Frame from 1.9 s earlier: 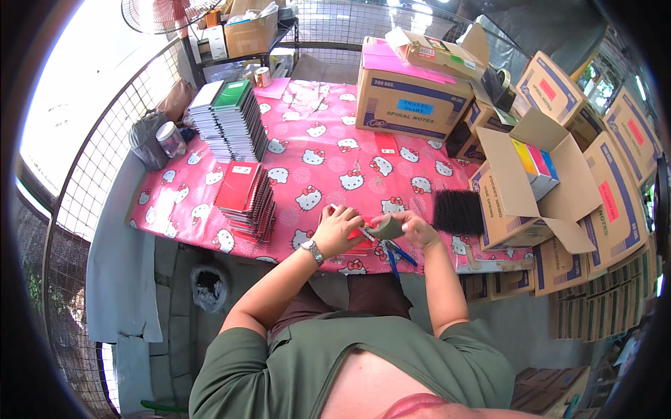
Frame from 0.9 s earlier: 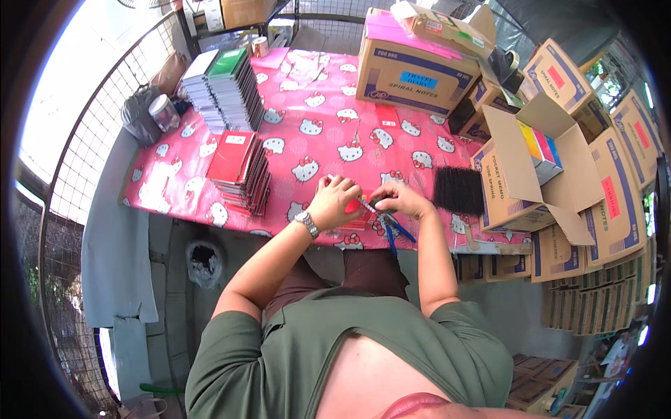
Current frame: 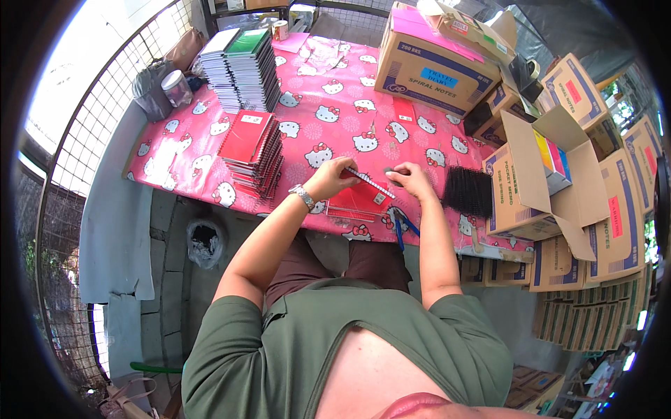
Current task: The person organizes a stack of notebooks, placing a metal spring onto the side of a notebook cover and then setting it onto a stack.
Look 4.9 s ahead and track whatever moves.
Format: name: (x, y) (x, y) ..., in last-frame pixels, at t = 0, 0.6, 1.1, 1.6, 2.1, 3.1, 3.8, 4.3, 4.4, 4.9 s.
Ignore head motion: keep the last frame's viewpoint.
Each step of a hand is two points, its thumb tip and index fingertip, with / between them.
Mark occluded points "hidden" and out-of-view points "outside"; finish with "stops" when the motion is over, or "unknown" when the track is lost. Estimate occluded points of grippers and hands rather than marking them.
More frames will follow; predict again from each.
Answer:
blue-handled pliers: (401, 222) (379, 206) (364, 199) (388, 206) (423, 224) stops
dark green rubber pad: (393, 174) (408, 182) stops
red notebook: (366, 192) (369, 179) (372, 173) (358, 144) (250, 128) stops
red notebook: (351, 207) (351, 207) (351, 207) (351, 207) (351, 207) (376, 191) (377, 195) (381, 194) (381, 195) (369, 192)
black spiral coil: (370, 182) (371, 165) (374, 166) (361, 142) hidden hidden hidden hidden hidden hidden
left hand: (357, 181)/(355, 171) (353, 177)/(350, 173) (351, 181)/(351, 174) (334, 145)/(337, 136) (295, 120)/(302, 105) (373, 192)/(370, 186) (373, 195)/(370, 188) (373, 196)/(372, 190) (374, 197)/(372, 191) (375, 201)/(381, 191)
right hand: (389, 180)/(394, 172) (374, 213)/(384, 196) (363, 203)/(370, 186) (385, 202)/(387, 189) (435, 185)/(441, 181) (389, 194)/(387, 184) (388, 198)/(390, 186) stops

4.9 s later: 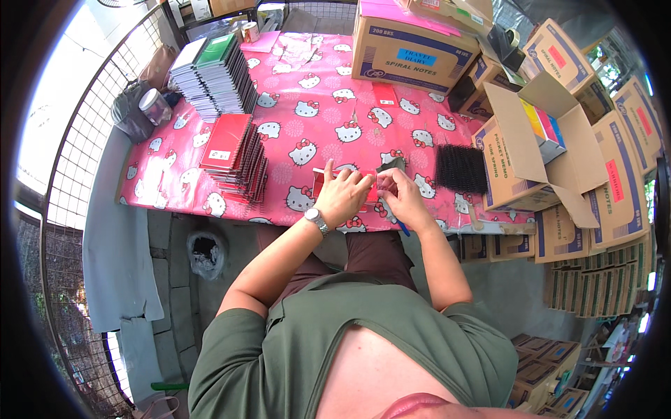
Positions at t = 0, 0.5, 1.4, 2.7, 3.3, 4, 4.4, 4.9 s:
blue-handled pliers: (399, 222) (399, 222) (399, 222) (389, 217) (325, 195) (391, 204) (402, 218) (402, 218)
dark green rubber pad: (393, 166) (391, 171) (374, 173) (397, 167) stops
red notebook: (346, 186) (354, 185) (345, 189) (348, 179) (343, 168) (263, 103) (226, 136) (220, 141)
black spiral coil: (375, 183) (362, 186) (357, 183) (350, 161) (344, 157) (262, 93) hidden hidden
left hand: (362, 191)/(367, 180) (362, 193)/(358, 181) (342, 183)/(341, 170) (334, 172)/(330, 165) (330, 172)/(327, 164) (239, 118)/(236, 107) (202, 150)/(196, 146) (351, 207)/(356, 197)
right hand: (378, 191)/(379, 173) (385, 176)/(387, 161) (383, 189)/(364, 172) (389, 221)/(399, 204) (355, 200)/(360, 177) (393, 205)/(400, 191) (425, 168)/(433, 165) (441, 164)/(444, 156)

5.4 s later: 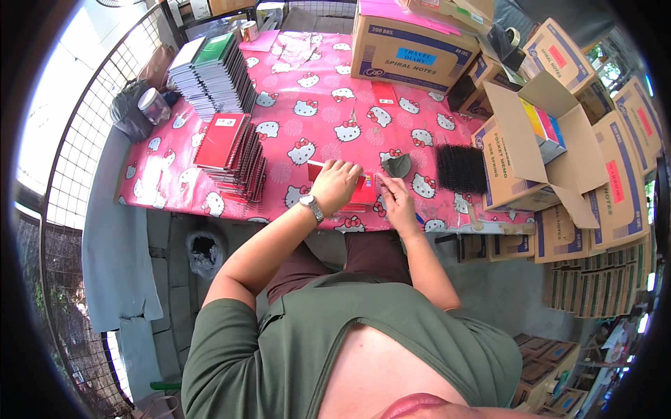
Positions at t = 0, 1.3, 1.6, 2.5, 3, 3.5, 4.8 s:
blue-handled pliers: (418, 218) (418, 218) (418, 218) (418, 218) (418, 218) (393, 213) (397, 218)
dark green rubber pad: (396, 166) (396, 166) (396, 166) (378, 180) (369, 172) (406, 171) (406, 171)
red notebook: (352, 183) (355, 188) (356, 188) (351, 191) (345, 187) (349, 178) (220, 140)
black spiral coil: (382, 180) (375, 182) (371, 185) (363, 185) (352, 178) (354, 160) hidden
left hand: (354, 182)/(357, 172) (362, 190)/(364, 178) (360, 192)/(361, 180) (354, 194)/(351, 177) (338, 178)/(333, 167) (334, 170)/(332, 166) (231, 109)/(239, 96)
right hand: (385, 186)/(381, 175) (376, 191)/(376, 170) (380, 177)/(381, 164) (386, 191)/(372, 175) (375, 185)/(362, 170) (394, 212)/(411, 196) (414, 181)/(421, 172)

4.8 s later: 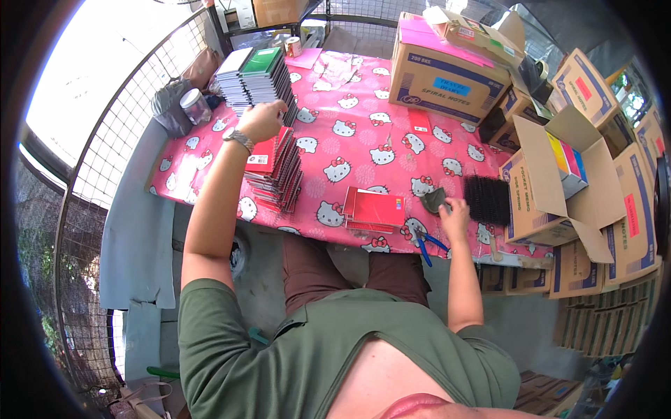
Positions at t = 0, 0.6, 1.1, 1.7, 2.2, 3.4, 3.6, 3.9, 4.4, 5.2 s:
blue-handled pliers: (425, 242) (425, 242) (425, 242) (425, 242) (425, 242) (425, 242) (425, 242) (425, 242) (421, 246) (412, 229)
dark green rubber pad: (433, 200) (433, 200) (433, 200) (433, 200) (433, 200) (408, 200) (409, 199) (408, 196) (428, 204) (428, 204)
red notebook: (377, 207) (376, 206) (384, 208) (384, 201) (387, 206) (383, 212) (384, 212) (383, 211) (392, 199) (362, 157)
black spiral coil: hidden hidden (415, 203) (405, 198) (400, 203) (393, 205) (393, 205) (391, 204) (396, 188) (361, 148)
left hand: (276, 120)/(285, 109) (386, 226)/(391, 218) (391, 204)/(389, 193) (400, 202)/(391, 193) (392, 205)/(394, 195) (376, 201)/(378, 190) (377, 202)/(379, 191) (376, 201)/(377, 190) (375, 193)/(374, 191) (331, 162)/(331, 151)
right hand: (442, 209)/(450, 200) (475, 201)/(478, 188) (417, 207)/(416, 199) (411, 202)/(407, 194) (404, 206)/(410, 190) (412, 210)/(400, 198) (415, 209)/(402, 195) (405, 205)/(406, 189) (415, 252)/(429, 236) (408, 237)/(415, 221)

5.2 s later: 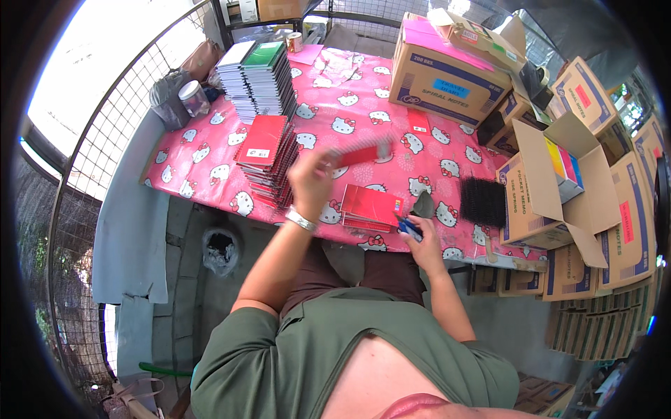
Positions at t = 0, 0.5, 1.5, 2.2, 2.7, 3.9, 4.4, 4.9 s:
blue-handled pliers: (409, 227) (417, 240) stops
dark green rubber pad: (423, 205) (423, 205) (423, 205) (423, 205) (423, 205) (411, 196) (393, 194) (425, 200)
red notebook: (359, 155) (261, 138) stops
red notebook: (370, 204) (370, 204) (382, 205) (384, 205) (370, 200) (377, 206) (373, 205) (378, 201)
black spiral coil: hidden hidden (412, 201) (400, 205) (404, 206) (387, 204) (380, 199) (382, 187)
left hand: (328, 159)/(328, 148) (240, 151)/(231, 143) (385, 204)/(384, 194) (388, 203)/(389, 192) (394, 210)/(396, 200) (383, 211)/(381, 193) (370, 199)/(368, 185) (364, 188)/(362, 182)
right hand: (402, 236)/(410, 220) (459, 198)/(469, 193) (419, 202)/(414, 189) (403, 210)/(401, 198) (406, 212)/(408, 195) (419, 211)/(408, 197) (406, 202)/(397, 189) (421, 213)/(438, 197)

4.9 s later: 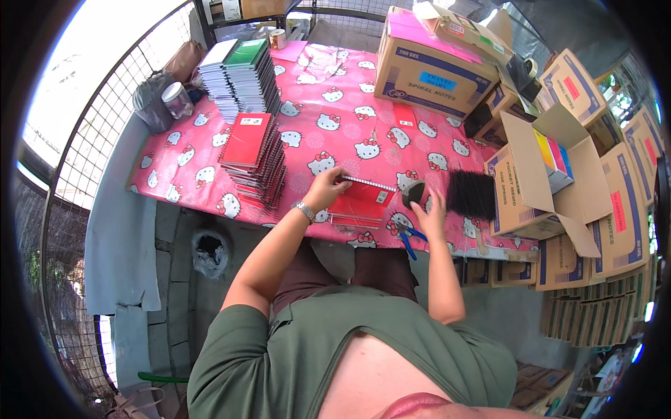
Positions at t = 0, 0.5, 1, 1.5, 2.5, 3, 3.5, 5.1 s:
blue-handled pliers: (406, 235) (378, 201) (372, 214) (407, 238) (428, 233) stops
dark green rubber pad: (413, 194) (407, 192) (407, 192) (407, 192) (407, 192) (407, 192) (407, 192) (399, 196)
red notebook: (365, 197) (381, 176) (376, 170) (224, 124) (240, 138) stops
red notebook: hidden (357, 209) (357, 209) (357, 209) (368, 204) stops
black spiral coil: (369, 183) (383, 172) (378, 168) hidden hidden hidden hidden hidden
black spiral coil: hidden hidden hidden hidden (406, 194) (378, 196) (379, 198) (379, 205)
left hand: (351, 185)/(349, 178) (359, 186)/(360, 177) (352, 180)/(357, 170) (225, 96)/(232, 91) (361, 209)/(365, 201) (368, 198)/(367, 191) (370, 199)/(370, 191) (369, 209)/(367, 192)
right hand: (409, 207)/(426, 191) (375, 215)/(386, 193) (377, 215)/(373, 200) (411, 223)/(418, 208) (408, 199)/(404, 184) (385, 198)/(381, 190) (383, 200)/(384, 192) (400, 207)/(388, 196)

